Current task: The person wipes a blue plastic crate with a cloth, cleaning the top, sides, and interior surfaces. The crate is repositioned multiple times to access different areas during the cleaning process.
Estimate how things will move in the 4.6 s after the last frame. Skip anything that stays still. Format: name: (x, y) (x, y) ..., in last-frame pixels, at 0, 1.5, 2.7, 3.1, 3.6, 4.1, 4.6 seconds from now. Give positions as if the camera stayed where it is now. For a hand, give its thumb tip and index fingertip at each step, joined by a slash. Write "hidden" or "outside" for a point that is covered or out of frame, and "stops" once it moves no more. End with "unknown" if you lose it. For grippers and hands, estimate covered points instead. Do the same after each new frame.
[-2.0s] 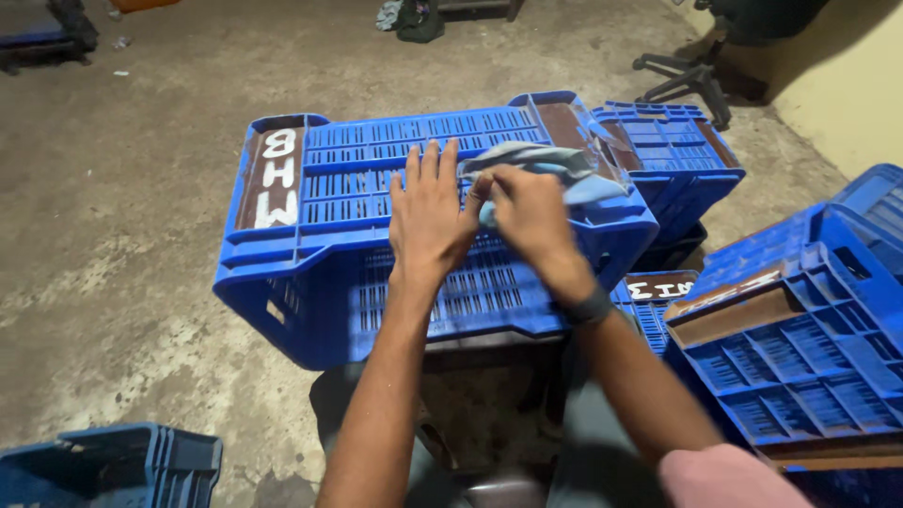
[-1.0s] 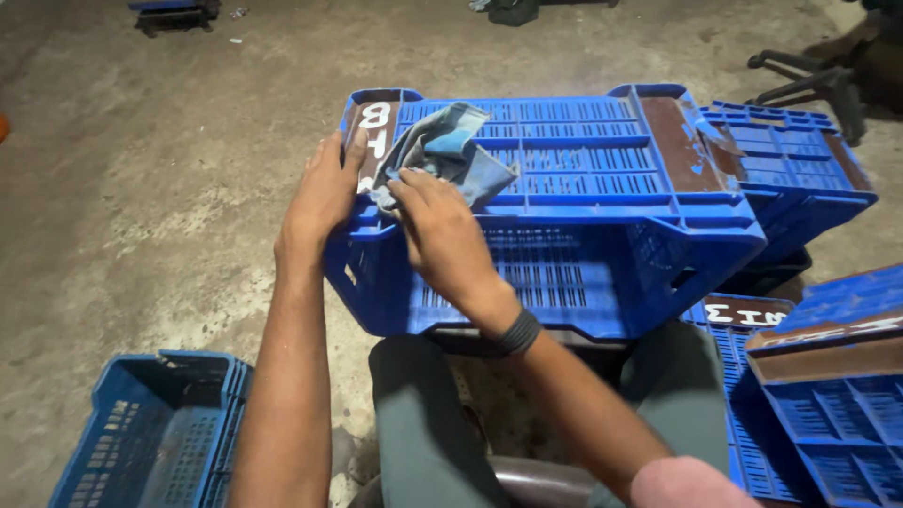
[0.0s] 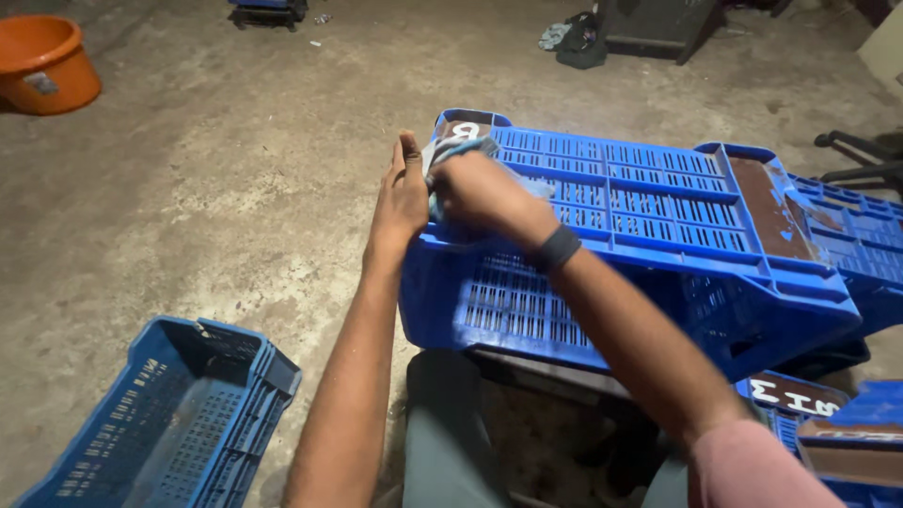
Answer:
blue plastic crate marked MHB: (621, 247) (628, 246) (606, 246) (602, 240) (618, 247) (614, 238) (600, 234)
blue and grey cloth: (463, 162) (490, 140) (622, 182) (727, 183) (583, 171) (674, 134) (625, 126)
left hand: (405, 137)/(401, 132) (457, 131)/(439, 118) (473, 157)/(460, 141) (467, 156)/(459, 140) (433, 134)/(447, 139) (453, 128)/(461, 142) (520, 164)/(505, 149)
right hand: (446, 195)/(429, 188) (478, 185)/(476, 169) (639, 229)/(628, 214) (701, 219)/(690, 184) (604, 218)/(585, 194) (673, 162)/(666, 149) (647, 167)/(626, 137)

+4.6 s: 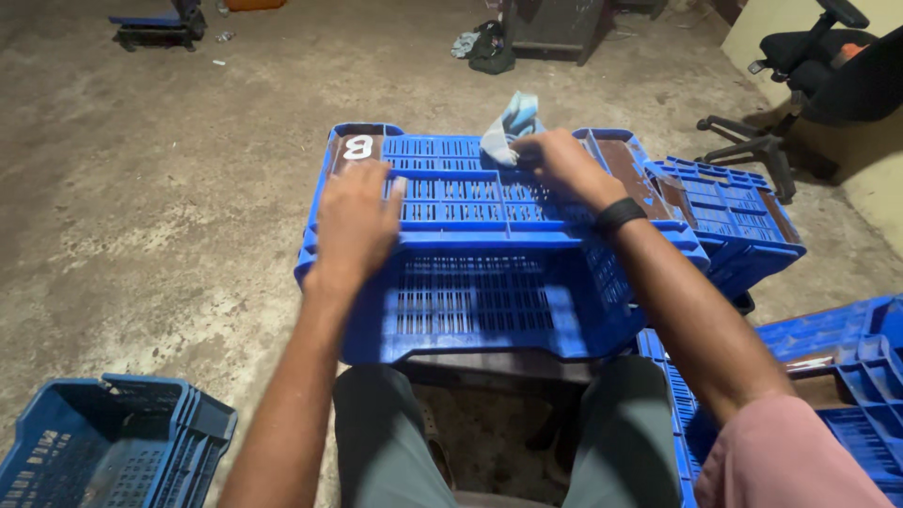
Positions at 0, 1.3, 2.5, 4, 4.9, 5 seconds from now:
blue plastic crate marked MHB: (497, 240) (504, 244) (554, 260) (524, 251) (524, 257) (530, 260)
blue and grey cloth: (511, 133) (565, 130) (429, 129) (540, 146) (505, 199) (511, 201)
left hand: (405, 184)/(391, 170) (429, 257)/(447, 219) (433, 194)/(404, 171) (387, 187)/(372, 184) (355, 174)/(341, 183) (356, 176)/(341, 184)
right hand: (537, 169)/(513, 143) (565, 159)/(549, 140) (432, 179)/(415, 169) (563, 171)/(541, 161) (514, 263)/(493, 214) (534, 266)/(502, 210)

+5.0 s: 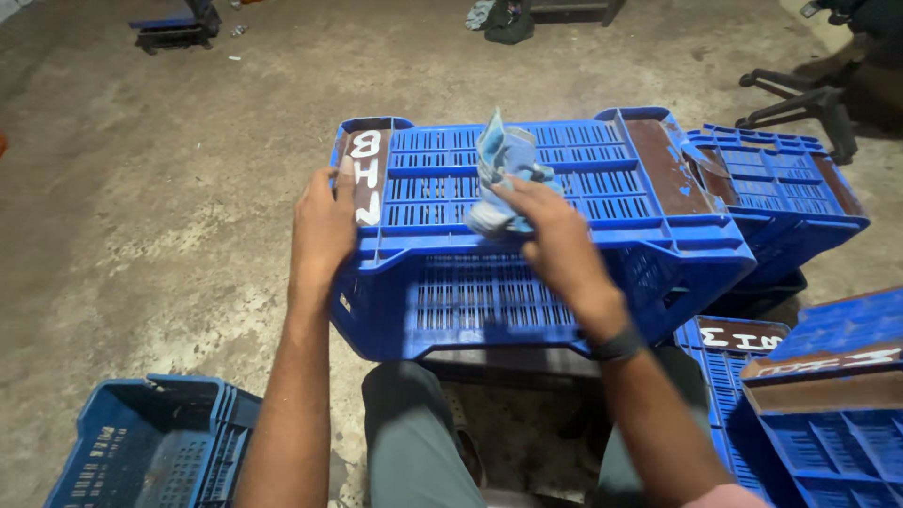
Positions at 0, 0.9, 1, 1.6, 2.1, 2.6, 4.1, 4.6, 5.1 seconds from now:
blue plastic crate marked MHB: (533, 237) (533, 237) (531, 234) (538, 219) (540, 221) (527, 216) (525, 221) stops
blue and grey cloth: (508, 178) (455, 212) (519, 201) (339, 188) (368, 124) (364, 128) (539, 166) (438, 164) (560, 134)
left hand: (347, 164)/(336, 172) (328, 156)/(341, 172) (309, 152)/(326, 157) (258, 149)/(325, 130) (315, 144)/(337, 139) (353, 144)/(337, 122) (392, 163)/(375, 152) (380, 159)/(356, 134) (404, 165)/(375, 141)
right hand: (536, 243)/(498, 188) (514, 267)/(462, 227) (580, 261)/(530, 215) (369, 245)/(326, 214) (380, 160)/(368, 148) (377, 175)/(371, 163) (612, 221)/(563, 174) (447, 225)/(416, 178) (599, 185)/(555, 162)

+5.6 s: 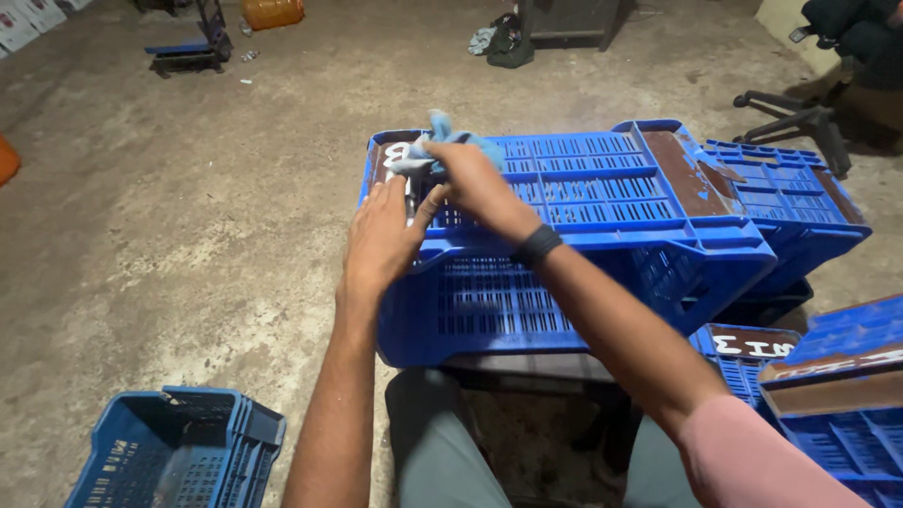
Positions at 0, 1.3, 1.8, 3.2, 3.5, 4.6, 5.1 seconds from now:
blue plastic crate marked MHB: (562, 240) (547, 239) (548, 240) (534, 241) stops
blue and grey cloth: (444, 150) (487, 139) (479, 131) (659, 159) (669, 178) (454, 212) (442, 210)
left hand: (439, 194)/(405, 181) (425, 190)/(402, 188) (398, 188)/(389, 185) (416, 209)/(396, 189) (420, 211)/(399, 191) (309, 172)/(353, 158) (309, 175)/(355, 156)
right hand: (443, 188)/(428, 147) (503, 163)/(462, 125) (522, 154)/(491, 138) (685, 199)/(692, 182) (693, 209)/(682, 177) (483, 274)/(445, 228) (477, 273)/(430, 226)

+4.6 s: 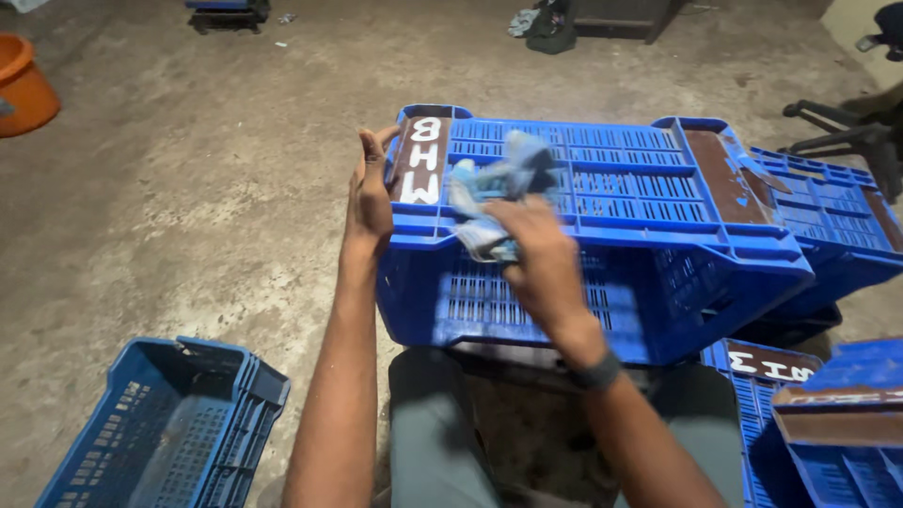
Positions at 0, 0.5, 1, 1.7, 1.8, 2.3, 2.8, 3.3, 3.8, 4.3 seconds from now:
blue plastic crate marked MHB: (581, 234) (582, 232) (593, 234) (590, 243) (590, 243) (581, 240) (558, 239) (559, 233) (573, 231) (540, 242)
blue and grey cloth: (499, 192) (489, 188) (439, 120) (679, 218) (727, 223) (705, 220) (804, 303) (812, 267) (846, 197) (846, 172)
left hand: (362, 134)/(403, 126) (361, 136)/(406, 125) (387, 134)/(411, 133) (371, 137)/(382, 138) (375, 138)/(383, 140) (387, 140)/(395, 154) (314, 219)/(342, 213) (367, 223)/(385, 220) (372, 150)/(405, 172) (394, 156)/(391, 170)
right hand: (520, 258)/(490, 207) (516, 256)/(474, 203) (428, 152)/(424, 146) (699, 277)/(675, 236) (746, 284)/(716, 236) (733, 281)/(707, 232) (797, 325)/(793, 326) (794, 269)/(773, 276) (813, 218)/(788, 223) (845, 210)/(844, 203)

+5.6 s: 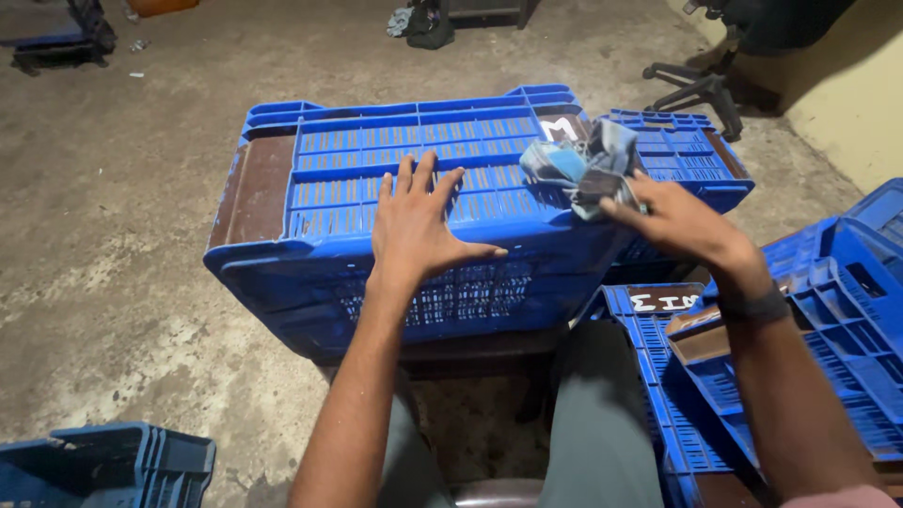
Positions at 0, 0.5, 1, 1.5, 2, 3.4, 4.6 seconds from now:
blue plastic crate marked MHB: (420, 229) (430, 230) (430, 229) (430, 231) (449, 226) (451, 231) (478, 220)
blue and grey cloth: (581, 167) (574, 110) (624, 172) (481, 184) (465, 185) (337, 212) (295, 160)
left hand: (499, 260)/(455, 170) (503, 260)/(459, 169) (508, 262)/(461, 172) (481, 246)/(433, 159) (283, 178)/(253, 161) (237, 172)/(235, 165) (190, 170)/(205, 162)
right hand: (600, 204)/(592, 200) (567, 129)/(581, 127) (619, 217)/(624, 203) (477, 233)/(454, 185) (455, 236)/(444, 192) (390, 272)/(350, 226) (300, 192)/(288, 118)

